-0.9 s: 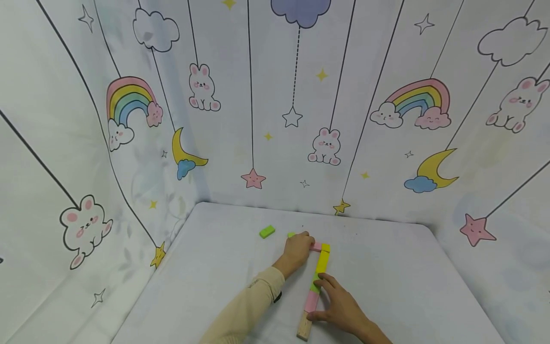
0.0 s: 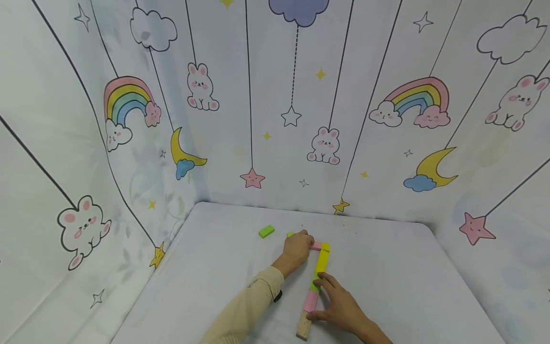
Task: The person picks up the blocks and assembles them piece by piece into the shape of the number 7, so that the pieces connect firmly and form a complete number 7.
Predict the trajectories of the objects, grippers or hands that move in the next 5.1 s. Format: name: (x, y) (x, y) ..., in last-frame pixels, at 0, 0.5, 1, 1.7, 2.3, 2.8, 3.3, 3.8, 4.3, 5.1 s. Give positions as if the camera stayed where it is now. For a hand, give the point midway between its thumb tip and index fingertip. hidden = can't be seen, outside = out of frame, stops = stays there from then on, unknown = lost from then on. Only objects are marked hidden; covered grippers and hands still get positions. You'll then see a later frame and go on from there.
long green block: (266, 231) (266, 231) (268, 231) (270, 230) (273, 235) (277, 240) (281, 243) (285, 244) (288, 244) (292, 244)
left hand: (311, 246) (305, 239) (280, 232) (267, 233) (271, 237) (275, 241) (280, 244) (284, 245) (287, 246) (291, 245)

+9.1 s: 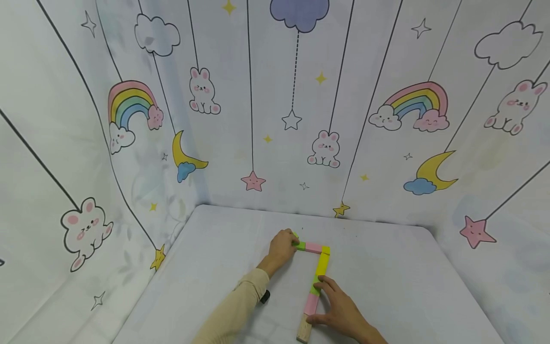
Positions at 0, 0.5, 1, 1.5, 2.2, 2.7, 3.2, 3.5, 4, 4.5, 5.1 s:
small green cube: (296, 236) (296, 236) (294, 238) (292, 237) (287, 237) (286, 239) stops
left hand: (299, 248) (300, 248) (295, 239) (292, 238) (289, 238) (288, 240) (287, 242) stops

